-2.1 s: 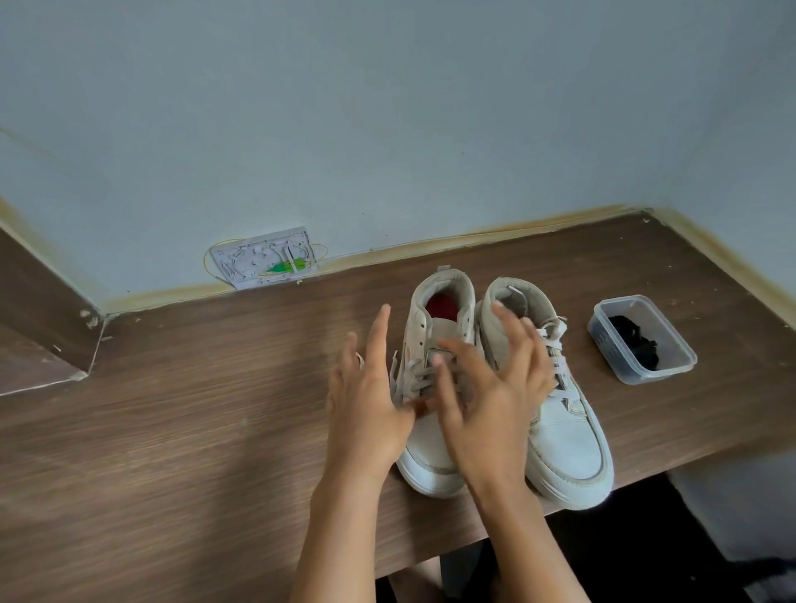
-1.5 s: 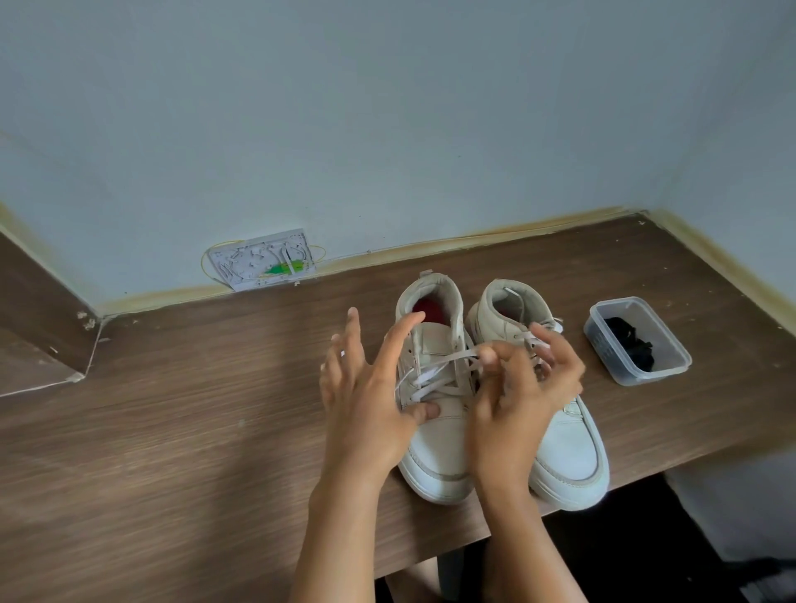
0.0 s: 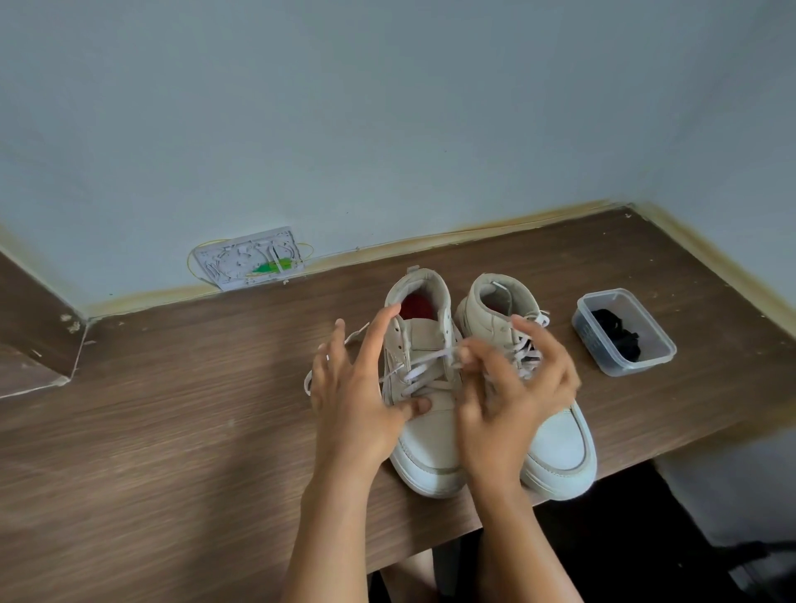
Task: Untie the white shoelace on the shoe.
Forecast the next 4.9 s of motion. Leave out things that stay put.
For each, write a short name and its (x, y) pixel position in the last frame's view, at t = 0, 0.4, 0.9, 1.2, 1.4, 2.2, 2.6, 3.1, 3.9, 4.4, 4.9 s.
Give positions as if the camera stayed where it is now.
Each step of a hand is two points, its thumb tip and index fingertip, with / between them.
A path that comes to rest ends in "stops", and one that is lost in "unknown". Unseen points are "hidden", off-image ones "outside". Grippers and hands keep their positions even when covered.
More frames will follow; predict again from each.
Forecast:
white shoelace: (427, 367) (428, 367) (432, 364) (431, 366) (415, 370) (422, 372) (431, 369) (438, 369) (460, 368) (459, 369) (450, 358)
left hand: (432, 398)/(396, 298) (433, 396)/(394, 297) (435, 394)/(399, 297) (433, 398)/(397, 298) (418, 397)/(382, 297) (432, 396)/(363, 313) (434, 394)/(370, 317) (433, 396)/(372, 318) (432, 355)/(437, 320) (426, 358)/(437, 358) (408, 344)/(410, 337)
right hand: (472, 354)/(463, 341) (473, 335)/(480, 322) (481, 346)/(473, 345) (499, 335)/(506, 328) (426, 356)/(426, 349) (438, 354)/(435, 346) (456, 379)/(441, 356) (478, 389)/(461, 347) (515, 358)/(529, 326) (435, 397)/(452, 388) (419, 390)/(453, 354)

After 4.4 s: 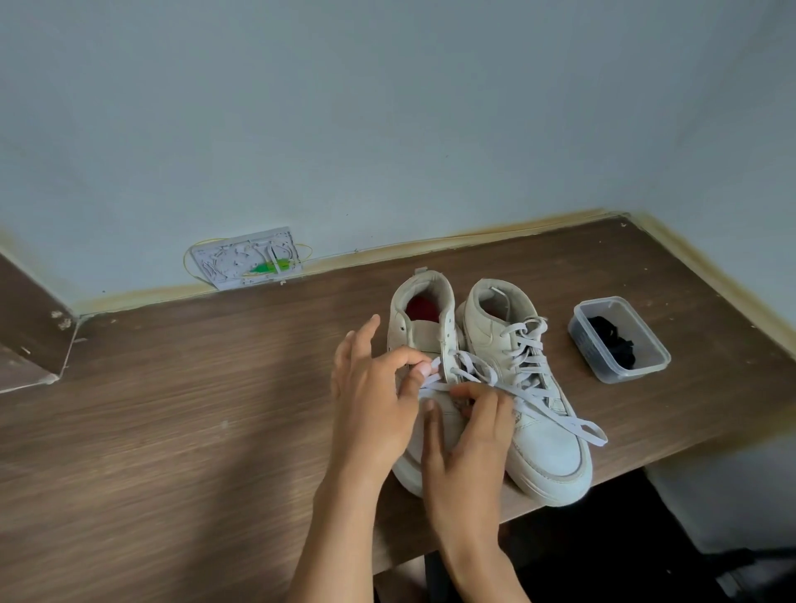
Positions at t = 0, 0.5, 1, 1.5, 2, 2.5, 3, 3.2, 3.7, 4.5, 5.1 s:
white high-top sneaker with red insole: (425, 385) (419, 374) (416, 368) (411, 365) (411, 364) (409, 365) stops
white shoelace: (458, 374) (449, 363) (443, 359) (440, 358) (440, 358) (434, 359) (438, 358) (430, 349) (430, 354) (417, 351) (426, 354)
left hand: (424, 362)/(435, 362) (407, 348)/(409, 341) (404, 354)/(412, 348) (380, 354)/(370, 344) (407, 354)/(414, 344) (356, 335)/(361, 318) (415, 357)/(418, 348) (358, 321)/(360, 306) (412, 349)/(414, 338) (334, 313)/(315, 300) (404, 363)/(415, 354)
right hand: (432, 402)/(450, 393) (417, 394)/(451, 359) (389, 426)/(449, 360) (386, 423)/(451, 359) (386, 426)/(448, 361) (384, 422)/(449, 359) (388, 425)/(446, 362) (382, 422)/(445, 359) (391, 429)/(443, 358) (380, 420)/(442, 357) (403, 431)/(443, 360)

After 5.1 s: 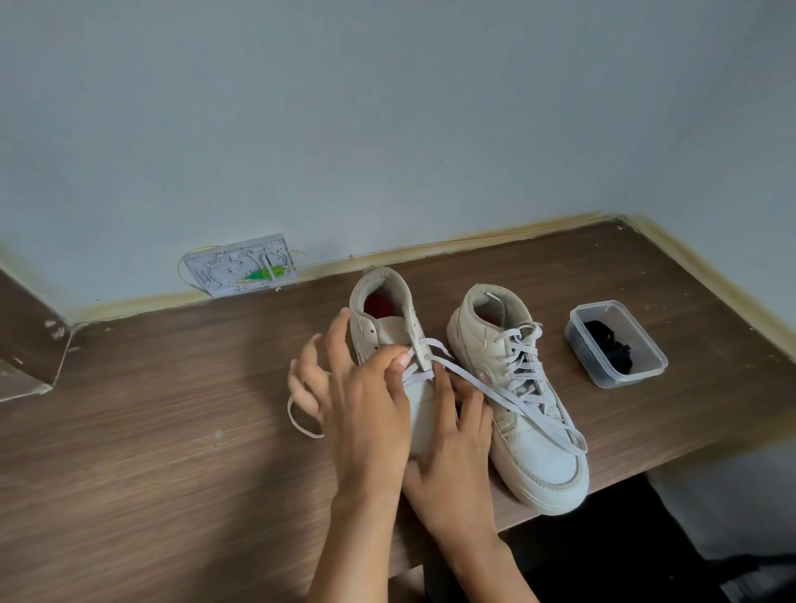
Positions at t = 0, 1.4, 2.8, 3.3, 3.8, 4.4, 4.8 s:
white shoelace: (420, 361) (408, 364) (413, 367) (396, 370) (405, 370) (401, 367) (390, 360)
left hand: (398, 369)/(409, 360) (377, 356)/(394, 356) (403, 363)/(410, 361) (335, 358)/(363, 368) (394, 376)/(401, 368) (385, 359)/(393, 346) (342, 349)/(353, 343)
right hand: (396, 439)/(438, 366) (387, 437)/(425, 361) (384, 433)/(426, 364) (360, 427)/(422, 353) (376, 437)/(419, 358) stops

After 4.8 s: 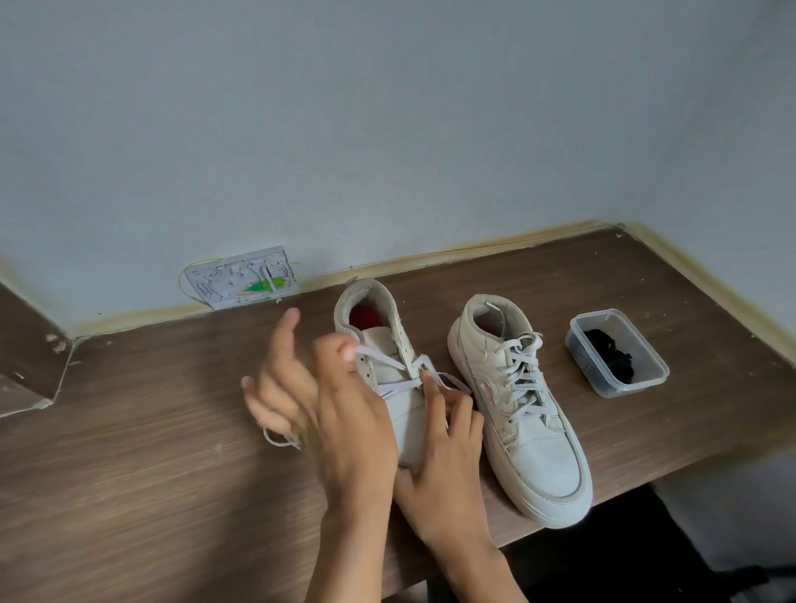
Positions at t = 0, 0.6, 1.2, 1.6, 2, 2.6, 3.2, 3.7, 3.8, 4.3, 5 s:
white high-top sneaker with red insole: (387, 374) (388, 374) (388, 375) (387, 375) (387, 375) (387, 374) (384, 374) (386, 375) (392, 378) (389, 386) (381, 390)
white shoelace: (391, 373) (404, 381) (399, 380) (392, 375) (395, 380) (397, 378) (388, 376) (380, 378) (353, 382) (339, 401) (356, 397)
left hand: (343, 362)/(354, 356) (392, 382)/(401, 378) (386, 357)/(388, 354) (368, 355)/(375, 346) (383, 348)/(385, 343) (387, 369)/(396, 363) (371, 358)/(374, 351) (359, 355)/(371, 346) (313, 346)/(328, 332) (301, 399)/(282, 345) (385, 414)/(375, 333)
right hand: (383, 453)/(424, 370) (390, 453)/(421, 371) (378, 449)/(422, 371) (376, 446)/(423, 372) (377, 446)/(422, 370) (384, 451)/(421, 374) (387, 458)/(418, 379) (369, 447)/(421, 384) (368, 433)/(424, 385) (385, 411)/(417, 389) (429, 391)/(418, 375)

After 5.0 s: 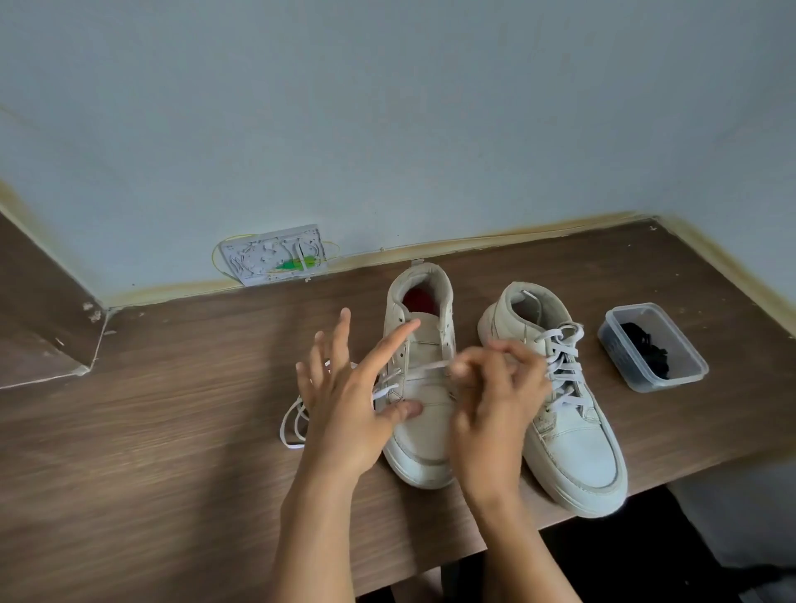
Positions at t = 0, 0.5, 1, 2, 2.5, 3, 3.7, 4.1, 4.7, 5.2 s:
white high-top sneaker with red insole: (419, 373) (419, 373) (420, 372) (423, 372) (452, 374) (448, 373) (410, 373) (414, 364) stops
white shoelace: (393, 379) (393, 380) (396, 380) (397, 380) (428, 392) (380, 387) (362, 367) (348, 358) (361, 360) (393, 363)
left hand: (421, 398)/(417, 316) (421, 397)/(376, 315) (418, 398)/(384, 318) (410, 385)/(374, 320) (429, 401)/(389, 367) (470, 432)/(435, 371) (364, 386)/(345, 356) (377, 435)/(349, 357) (399, 416)/(340, 366) (404, 410)/(343, 366)
right hand: (466, 377)/(457, 360) (430, 372)/(426, 366) (426, 375)/(423, 359) (430, 373)/(431, 368) (493, 352)/(494, 348) (480, 361)/(481, 365) (412, 388)/(422, 380) (396, 376)/(398, 371) (416, 360)/(416, 349) (562, 345)/(543, 349)

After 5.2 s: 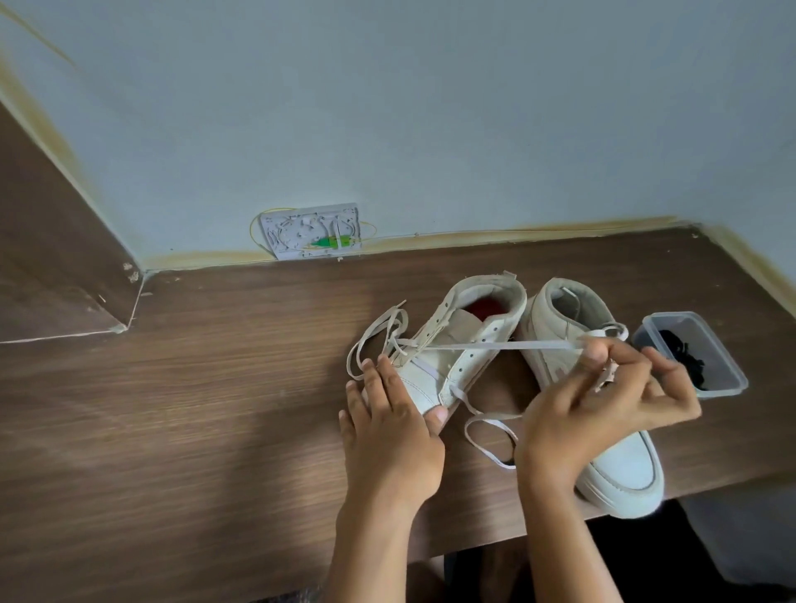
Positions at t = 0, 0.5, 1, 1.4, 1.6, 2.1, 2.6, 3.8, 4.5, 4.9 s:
white shoelace: (429, 348) (394, 340) (397, 340) (448, 365) (403, 348) (398, 344) (422, 361) (453, 378) (460, 378) (433, 364)
left hand: (434, 396)/(375, 348) (414, 416)/(373, 349) (419, 420)/(378, 349) (442, 399)/(381, 350) (433, 416)/(383, 350) (430, 417)/(382, 349) (444, 398)/(381, 348) (445, 393)/(384, 344) (446, 395)/(385, 347) (439, 398)/(384, 346)
right hand: (609, 345)/(586, 347) (437, 352)/(433, 355) (449, 354)/(442, 348) (541, 339)/(533, 332) (435, 353)/(442, 337) (449, 356)/(444, 355) (511, 374)/(512, 354) (522, 375)/(505, 368) (529, 368)/(519, 371) (458, 376)/(464, 378)

